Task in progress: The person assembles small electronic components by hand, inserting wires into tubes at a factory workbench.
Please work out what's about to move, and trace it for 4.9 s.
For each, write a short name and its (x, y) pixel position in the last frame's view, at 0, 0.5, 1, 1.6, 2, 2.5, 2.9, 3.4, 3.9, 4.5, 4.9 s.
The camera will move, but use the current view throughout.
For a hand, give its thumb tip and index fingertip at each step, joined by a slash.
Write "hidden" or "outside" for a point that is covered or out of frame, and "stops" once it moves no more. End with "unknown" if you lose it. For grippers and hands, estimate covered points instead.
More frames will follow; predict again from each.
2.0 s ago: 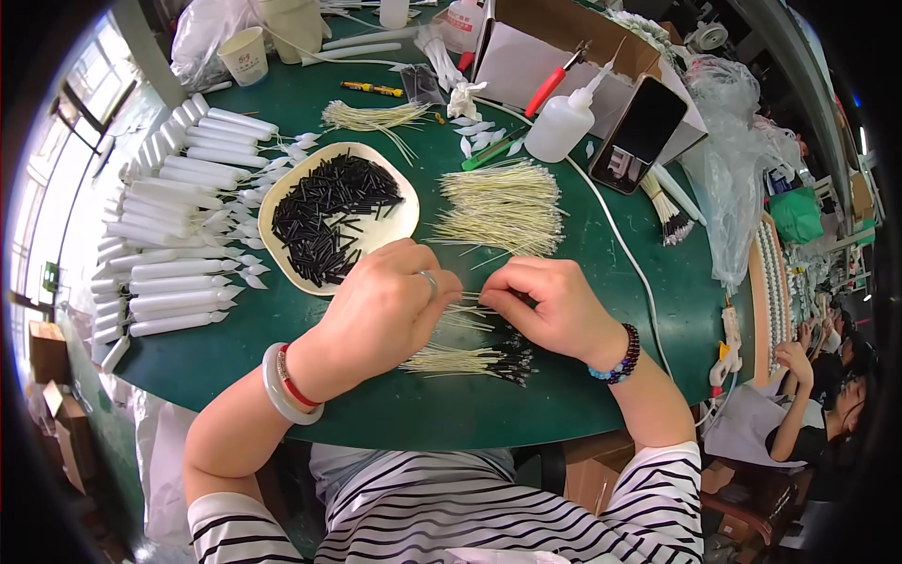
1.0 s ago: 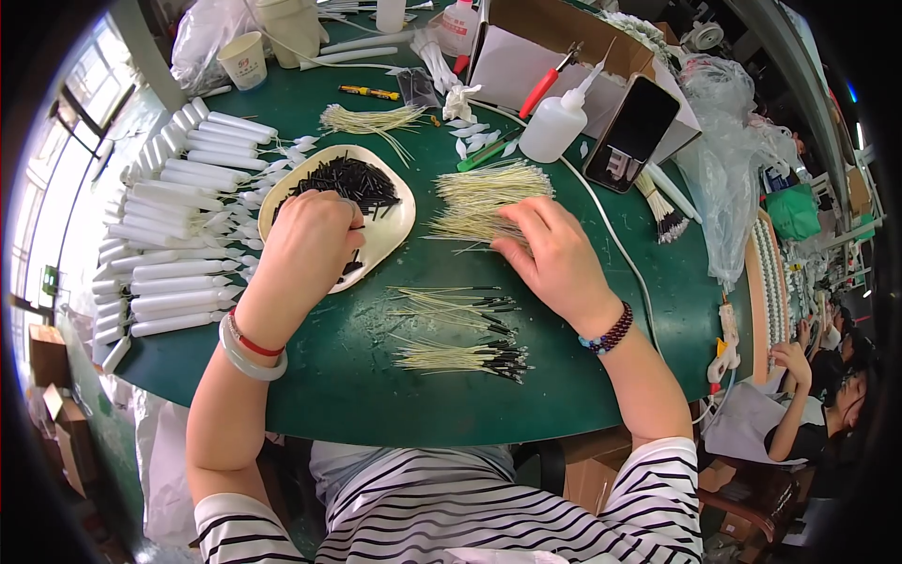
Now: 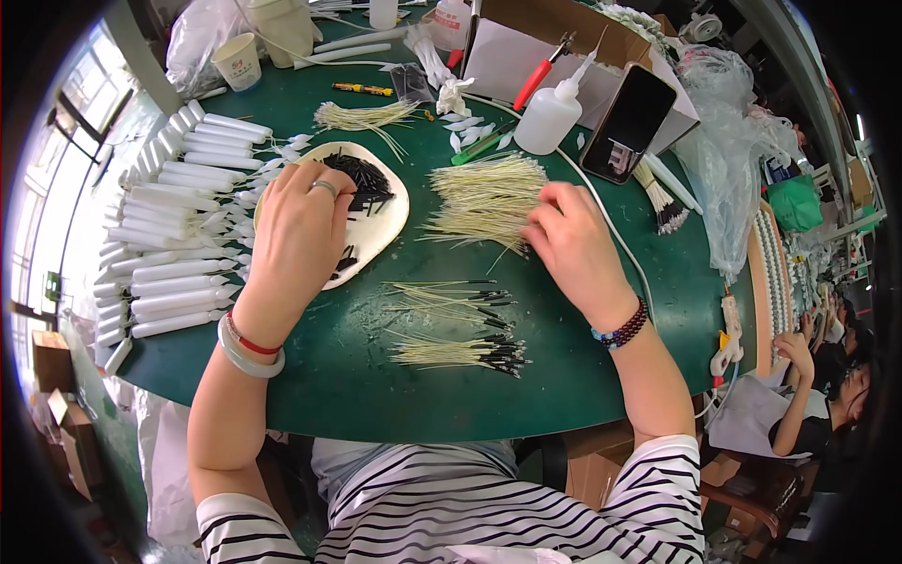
thin cream LED wire: hidden (494, 238) (487, 258) (481, 272) (476, 276) (468, 282) (469, 278) (448, 283) (448, 283) hidden hidden
short black tube: hidden hidden (455, 270) (466, 272) (466, 276) (474, 285) (508, 283) (480, 281) (480, 281) hidden hidden
thin cream LED wire: hidden hidden hidden hidden hidden hidden hidden hidden (507, 219) (476, 257) (480, 261)
left hand: (340, 197)/(344, 190) (438, 263)/(453, 254) (435, 276)/(448, 266) (438, 279)/(456, 266) (443, 282)/(461, 267) (455, 285)/(465, 269) (421, 275)/(430, 260) (363, 236)/(368, 226) (349, 250)/(347, 241) (432, 270)/(445, 251) (432, 279)/(444, 270)
right hand: (530, 228)/(530, 216) (506, 240)/(507, 230) (494, 264)/(486, 250) (486, 274)/(483, 266) (483, 283)/(482, 275) (477, 299)/(478, 284) (515, 286)/(516, 283) (522, 223)/(528, 218) (519, 229)/(508, 212) (489, 265)/(484, 253) (489, 265)/(488, 258)

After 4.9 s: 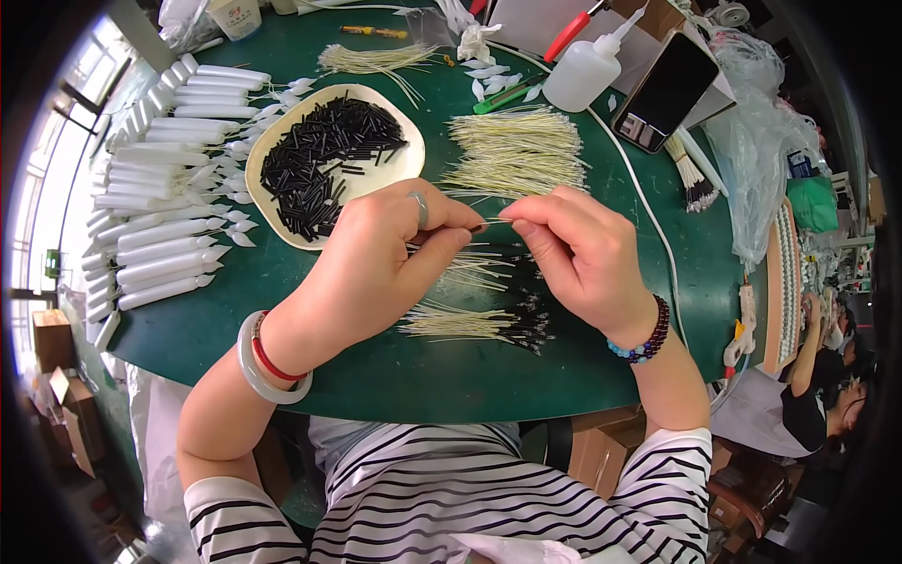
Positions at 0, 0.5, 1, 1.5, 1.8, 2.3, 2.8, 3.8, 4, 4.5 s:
thin cream LED wire: (503, 221) (501, 225) (495, 235) (493, 246) (490, 231) (475, 245) (468, 243) hidden hidden hidden
short black tube: (476, 228) (476, 228) (480, 235) (505, 246) (522, 233) (503, 246) (503, 245) hidden hidden hidden
thin cream LED wire: hidden hidden hidden hidden hidden hidden hidden (582, 158) (557, 187) (511, 210)
left hand: (450, 239)/(464, 228) (450, 238)/(472, 228) (456, 241)/(475, 227) (471, 256)/(483, 236) (450, 242)/(456, 226) (437, 245)/(444, 241) (361, 195)/(356, 186) (347, 176)/(345, 174) (437, 208)/(448, 197) (435, 217)/(444, 209)
right hand: (517, 226)/(516, 219) (516, 229)/(514, 224) (515, 243)/(516, 227) (504, 260)/(504, 239) (523, 245)/(529, 236) (522, 223)/(533, 193) (536, 192)/(541, 184) (600, 173)/(598, 165) (567, 189)/(572, 184) (523, 224)/(518, 206)

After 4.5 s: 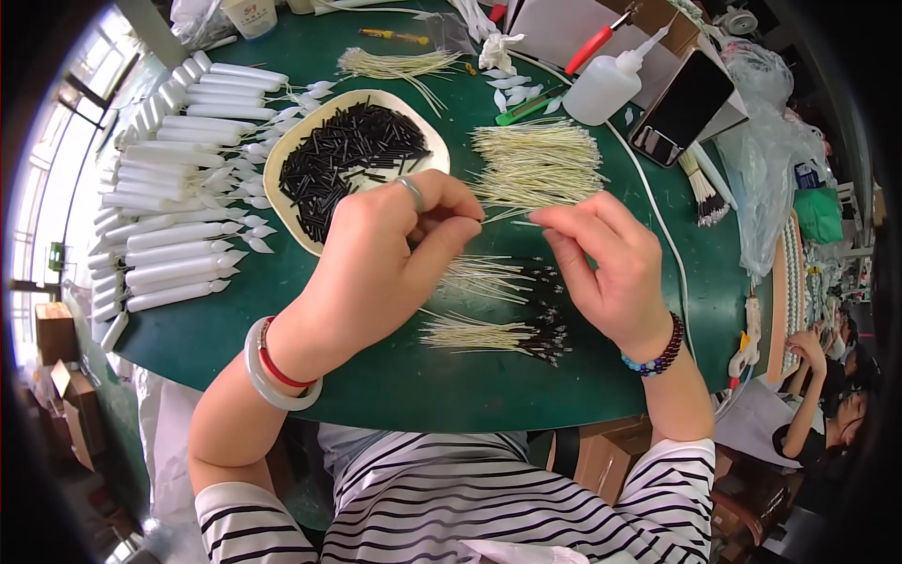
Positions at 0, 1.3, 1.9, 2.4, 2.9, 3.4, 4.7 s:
thin cream LED wire: (533, 224) (530, 243) (511, 232) (505, 247) (481, 255) (481, 255) hidden
short black tube: (478, 223) (497, 244) (553, 234) (524, 249) (521, 258) (521, 258) hidden
left hand: (459, 231)/(468, 223) (473, 254)/(482, 236) (454, 234)/(462, 222) (471, 249)/(479, 243) (394, 206)/(393, 184) (379, 179)/(379, 174) (526, 211)/(543, 204)
right hand: (546, 239)/(541, 222) (534, 263)/(541, 231) (546, 249)/(557, 241) (532, 261)/(540, 247) (571, 204)/(583, 202) (583, 208)/(582, 193) (603, 199)/(597, 179)

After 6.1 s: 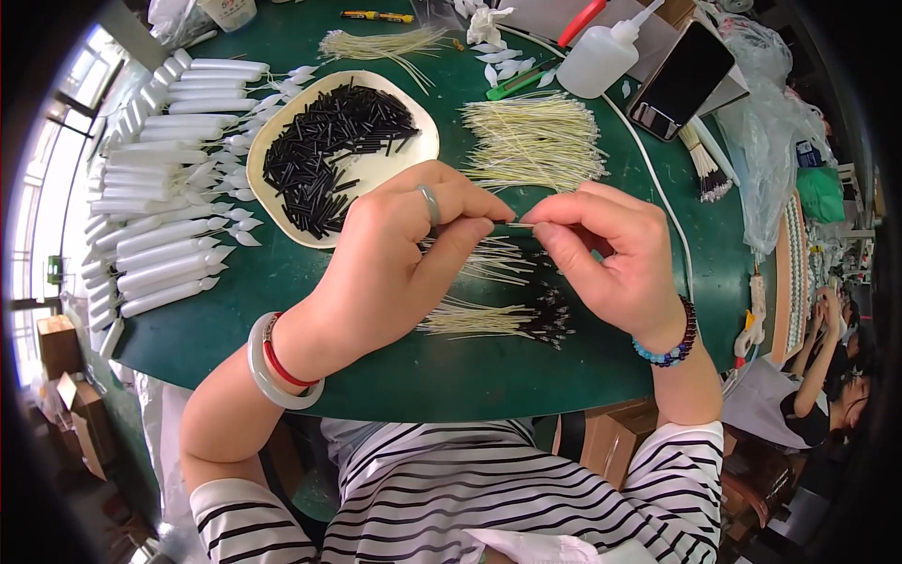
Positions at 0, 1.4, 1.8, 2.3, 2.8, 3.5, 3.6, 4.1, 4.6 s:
thin cream LED wire: (527, 224) (520, 227) (516, 230) (505, 211) (501, 231) (496, 233) hidden hidden hidden
short black tube: (500, 223) (503, 226) (492, 229) (549, 208) (527, 231) (524, 234) (524, 234) hidden hidden
thin cream LED wire: hidden hidden hidden hidden hidden hidden (555, 131) (567, 134) (547, 171)
left hand: (471, 230)/(496, 221) (473, 236)/(497, 221) (470, 229)/(495, 201) (450, 212)/(461, 191) (467, 231)/(466, 227) (466, 251)/(483, 209) (477, 280)/(500, 231) (364, 169)/(369, 146) (360, 176)/(369, 172)
right hand: (547, 227)/(537, 218) (535, 232)/(529, 227) (533, 251)/(537, 234) (546, 222)/(561, 211) (532, 236)/(540, 232) (563, 140)/(568, 144) (562, 137)/(559, 134) (578, 141)/(544, 127) (550, 175)/(535, 170)

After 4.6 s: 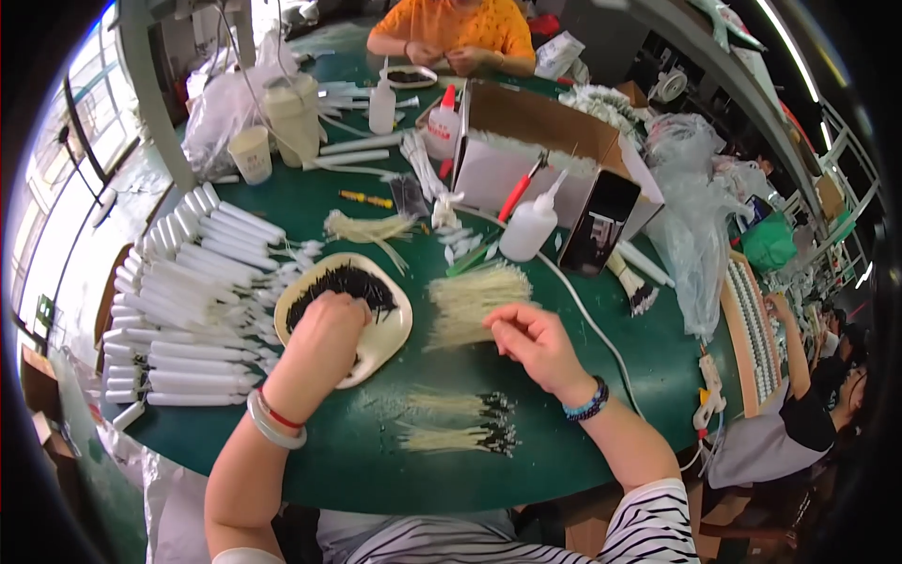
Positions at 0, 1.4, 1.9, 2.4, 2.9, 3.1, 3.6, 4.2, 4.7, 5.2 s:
thin cream LED wire: (492, 324) (477, 352) (472, 349) (480, 349) (470, 367) (470, 370) stops
left hand: (353, 332)/(360, 329) (363, 340)/(371, 318) (360, 336)/(362, 329) (359, 341)/(361, 335) (429, 377)/(438, 365) (432, 374)/(454, 362) (435, 380)/(457, 367) (435, 383)/(453, 367) (435, 377)/(444, 368) (434, 377)/(445, 369)
right hand: (494, 327)/(482, 325) (486, 357)/(482, 351) (485, 354)/(475, 349) (483, 358)/(479, 347) (478, 368)/(473, 363) (479, 367)/(474, 366) (477, 371)/(473, 369) (468, 376)/(470, 373) (480, 372)/(476, 366) (480, 377)/(475, 369)

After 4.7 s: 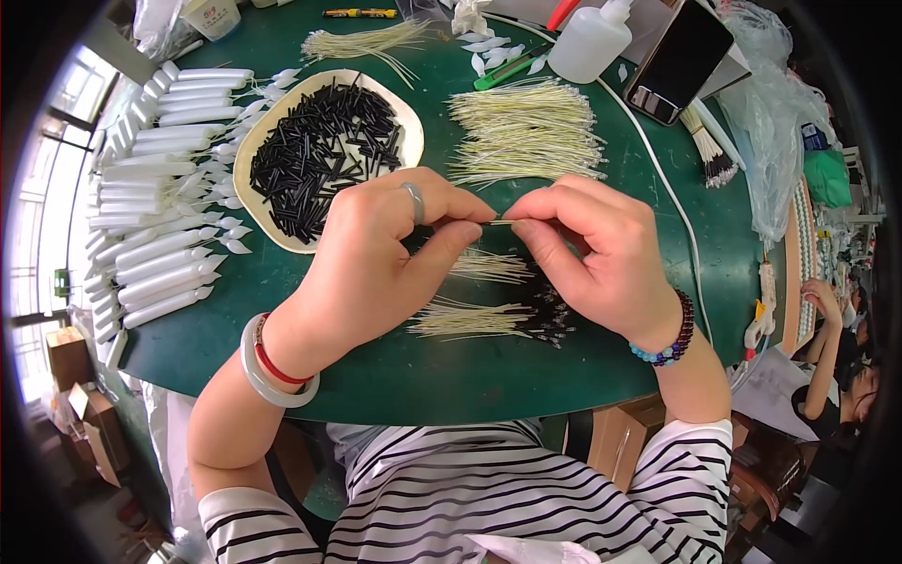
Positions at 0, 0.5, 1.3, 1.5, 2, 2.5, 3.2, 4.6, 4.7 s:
thin cream LED wire: (505, 223) (503, 224) (501, 215) (494, 227) (476, 231) (476, 239) (476, 239) hidden hidden
short black tube: (486, 223) (486, 224) (541, 208) (517, 226) (509, 232) (520, 244) (520, 244) hidden hidden
thin cream LED wire: hidden hidden hidden hidden hidden hidden (555, 140) (521, 209) (521, 210)
left hand: (461, 232)/(474, 218) (459, 231)/(475, 220) (443, 235)/(448, 214) (455, 237)/(459, 223) (448, 234)/(448, 232) (359, 177)/(352, 171) (382, 153)/(395, 143) (456, 210)/(471, 202) (457, 211)/(472, 202)
right hand: (527, 226)/(522, 217) (526, 233)/(519, 221) (553, 211)/(562, 202) (526, 231)/(532, 218) (527, 212)/(545, 169) (554, 172)/(565, 159) (575, 156)/(569, 146) (534, 219)/(525, 207) (533, 219)/(524, 207)

